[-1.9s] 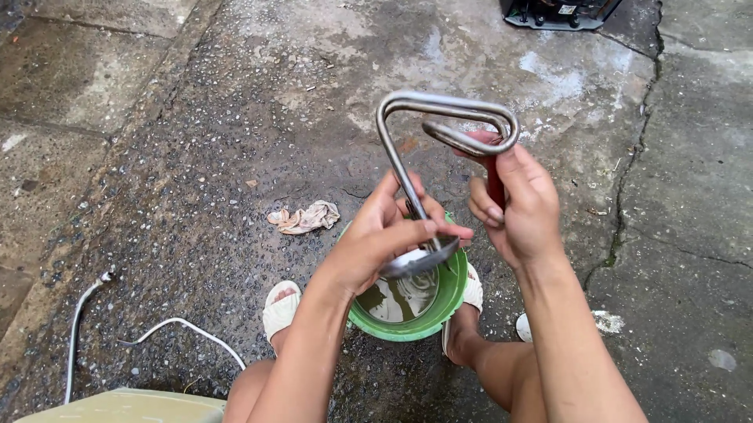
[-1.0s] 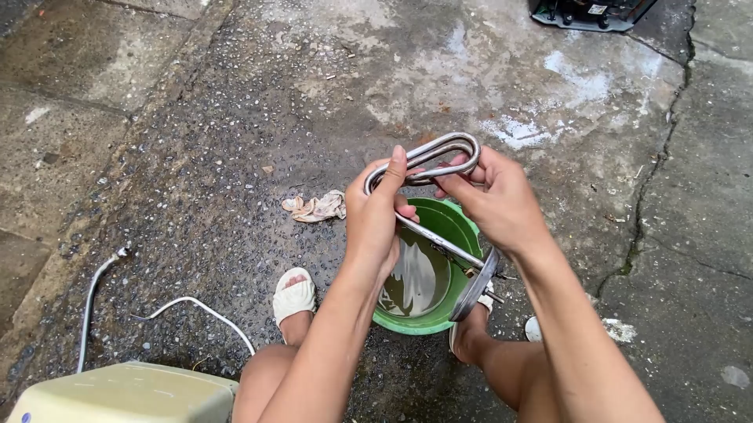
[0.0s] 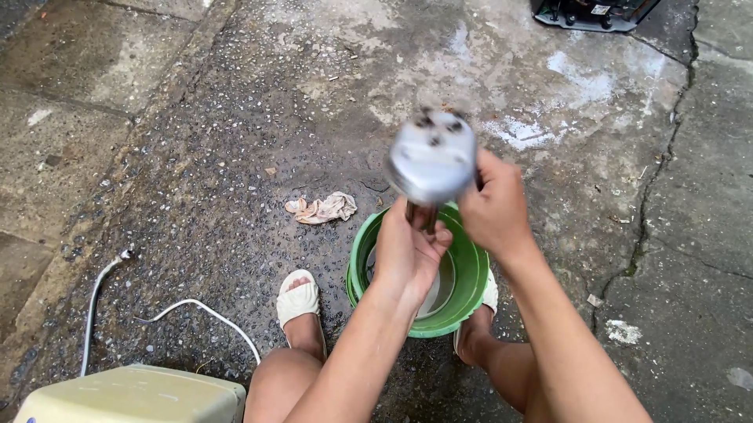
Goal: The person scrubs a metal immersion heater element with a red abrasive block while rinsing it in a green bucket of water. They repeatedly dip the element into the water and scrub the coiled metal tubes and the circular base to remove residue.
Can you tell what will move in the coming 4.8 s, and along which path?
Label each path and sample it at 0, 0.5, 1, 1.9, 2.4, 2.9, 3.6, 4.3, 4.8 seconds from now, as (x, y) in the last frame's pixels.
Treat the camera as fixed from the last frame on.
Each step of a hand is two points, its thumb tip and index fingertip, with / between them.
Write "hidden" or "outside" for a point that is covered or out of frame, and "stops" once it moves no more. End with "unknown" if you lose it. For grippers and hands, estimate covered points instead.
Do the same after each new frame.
metal immersion heater element: (428, 176) (420, 201) (475, 216) (480, 236) (463, 237) (450, 254) (414, 278) (414, 284) (426, 277)
red abrasive block: (464, 198) (469, 204) (467, 176) (460, 183) (456, 190) (481, 202) hidden hidden (450, 227)
left hand: (405, 176)/(425, 192) (428, 168)/(433, 152) (436, 159)/(430, 140) (444, 165)/(438, 139) (427, 169)/(436, 140) (448, 181)/(443, 136) (419, 176)/(401, 203) (422, 183)/(411, 215) (413, 180)/(417, 224)
right hand: (444, 173)/(444, 172) (440, 182)/(433, 183) (444, 157)/(436, 184) (479, 156)/(440, 181) (463, 169)/(445, 182) (489, 160)/(461, 171) (441, 215)/(441, 212) (437, 221)/(432, 220) (426, 233)/(429, 201)

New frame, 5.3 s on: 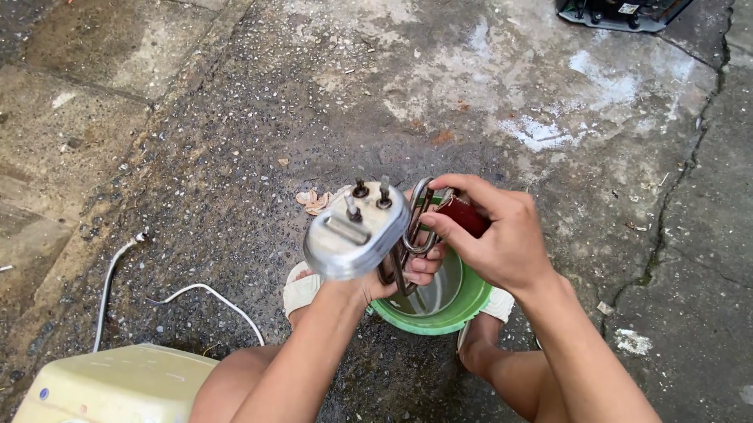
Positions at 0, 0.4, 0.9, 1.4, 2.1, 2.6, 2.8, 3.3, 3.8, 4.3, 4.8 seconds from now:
metal immersion heater element: (388, 241) (370, 242) (395, 234) (447, 283) (452, 289) (460, 307) (455, 302) (440, 311) (417, 296) (360, 272) (375, 254)
red abrasive block: (464, 216) (479, 194) (463, 200) (446, 207) (452, 236) (475, 224) (466, 235) (469, 252) (486, 218) (490, 219) (477, 217)
left hand: (396, 193)/(439, 215) (395, 163)/(440, 197) (378, 169)/(420, 162) (415, 176)/(432, 189) (432, 183)/(435, 184) (451, 199)/(451, 200) (437, 188)/(447, 201) (439, 201)/(441, 199) (420, 181)/(444, 192) (420, 174)/(450, 226) (413, 173)/(442, 228)
right hand: (431, 213)/(430, 185) (468, 187)/(457, 177) (445, 167)/(441, 154) (437, 199)/(433, 182) (449, 187)/(431, 171) (486, 168)/(457, 161) (476, 184)/(450, 173) (463, 195)/(435, 176) (509, 176)/(486, 146) (491, 207)/(461, 188) (455, 198)/(442, 204)

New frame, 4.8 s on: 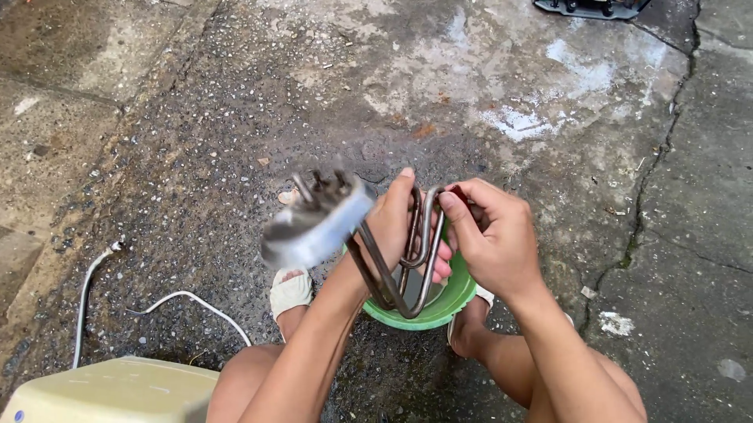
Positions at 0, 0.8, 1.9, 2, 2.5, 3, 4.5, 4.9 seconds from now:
metal immersion heater element: (371, 253) (376, 236) (488, 159) (458, 177) (410, 150) (333, 157) (334, 189) (353, 165)
red abrasive block: (473, 211) (466, 219) hidden hidden (482, 251) (462, 242) (432, 196) (447, 212)
left hand: (406, 169)/(437, 223) (416, 197)/(427, 247) (452, 181)/(448, 152) (479, 218)/(471, 156) (417, 145)/(438, 129) (376, 130)/(400, 103) (371, 138)/(395, 161) (407, 139)/(409, 126)
right hand: (450, 193)/(437, 200) (446, 223)/(444, 233) (447, 212)/(467, 242) (437, 234)/(459, 255) (444, 203)/(434, 218) (451, 200)/(428, 188) (415, 188)/(407, 201) (434, 171)/(414, 189)

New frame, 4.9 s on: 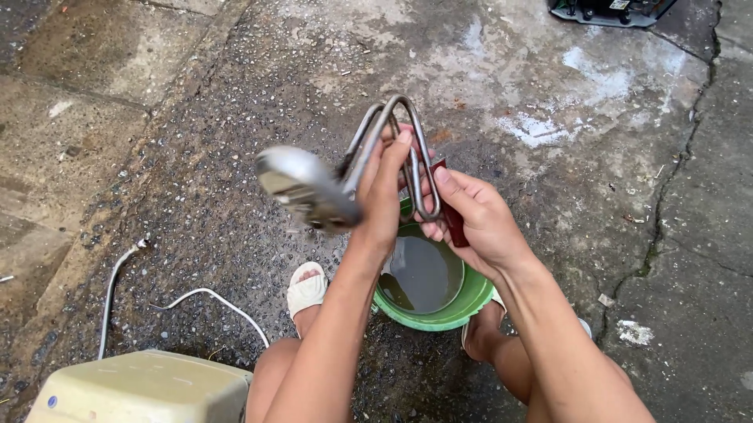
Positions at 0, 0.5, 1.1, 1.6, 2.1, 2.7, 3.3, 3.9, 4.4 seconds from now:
metal immersion heater element: (359, 165) (383, 172) (421, 129) (427, 133) (419, 128) (419, 146) (400, 167) (390, 176) (374, 169)
red abrasive block: (452, 211) (433, 213) (454, 201) (471, 191) (490, 188) (484, 200) (479, 216) (451, 223) (449, 238)
left hand: (412, 138)/(414, 127) (411, 135)/(416, 112) (403, 145)/(401, 142) (386, 140)/(390, 121) (440, 169)/(418, 163) (470, 172)/(444, 141) (383, 121)/(394, 78) (396, 145)/(409, 75) (384, 133)/(408, 85)
right hand: (439, 171)/(419, 189) (431, 176)/(416, 200) (434, 177)/(425, 193) (463, 173)/(458, 195) (499, 144)/(470, 127) (482, 153)/(462, 138) (461, 166)/(445, 174) (437, 191)/(423, 182) (425, 192)/(414, 196)

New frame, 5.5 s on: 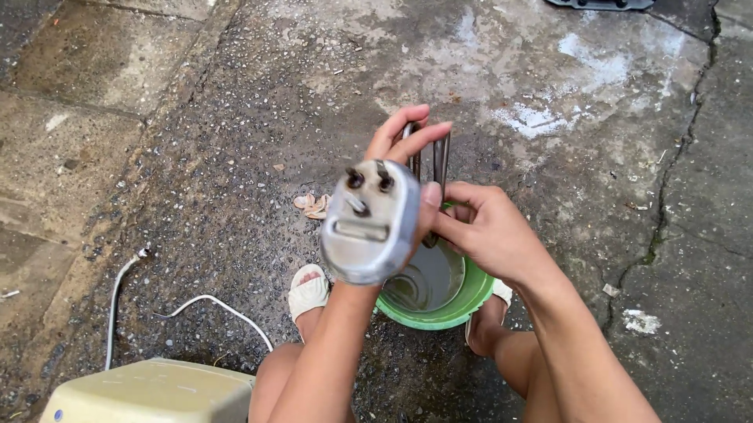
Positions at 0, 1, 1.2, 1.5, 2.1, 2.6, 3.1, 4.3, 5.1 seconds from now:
metal immersion heater element: (388, 211) (379, 194) (393, 208) (400, 209) (385, 209) (383, 202) (362, 200) (409, 173) (471, 160)
red abrasive block: hidden hidden hidden hidden hidden (448, 249) (470, 258) (453, 211) (504, 176)
left hand: (440, 188)/(447, 132) (427, 173)/(434, 125) (439, 180)/(447, 131) (447, 181)/(447, 133) (438, 186)/(445, 146) (414, 175)/(431, 137) (357, 157)/(386, 100) (402, 191)/(385, 139) (509, 299)/(478, 243)
right hand: (428, 221)/(425, 222) (414, 201)/(406, 193) (414, 198)/(410, 192) (422, 197)/(421, 208) (415, 207)/(420, 219) (415, 210)/(411, 191) (440, 214)/(424, 200) (451, 186)/(464, 171) (518, 136)/(504, 134)

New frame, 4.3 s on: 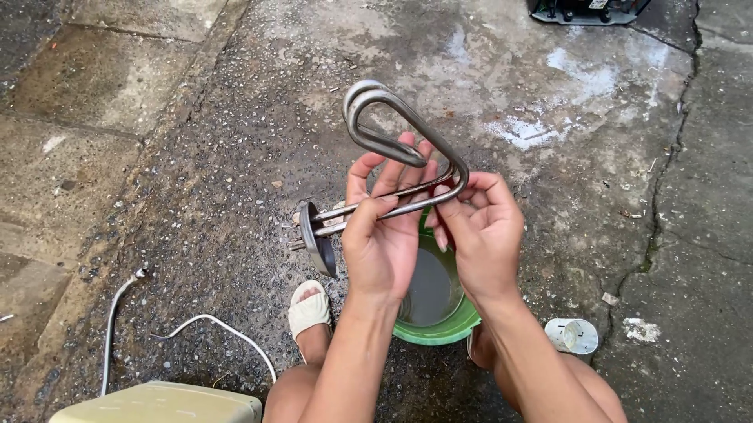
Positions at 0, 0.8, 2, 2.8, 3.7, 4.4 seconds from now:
metal immersion heater element: (400, 188) (460, 173) (443, 180) (432, 181) (433, 182) (433, 190)
red abrasive block: (445, 223) (492, 188) (464, 169) (429, 177) (446, 171) (424, 194)
left hand: (394, 206)/(376, 156) (501, 309)/(471, 253) (404, 222)/(424, 199) (397, 223)/(411, 199) (400, 230)/(415, 205) (396, 230)/(411, 209)
right hand: (442, 199)/(454, 184) (503, 149)/(490, 147) (477, 161)/(490, 163) (440, 182)/(460, 178) (456, 177)/(473, 177) (440, 191)/(461, 187)

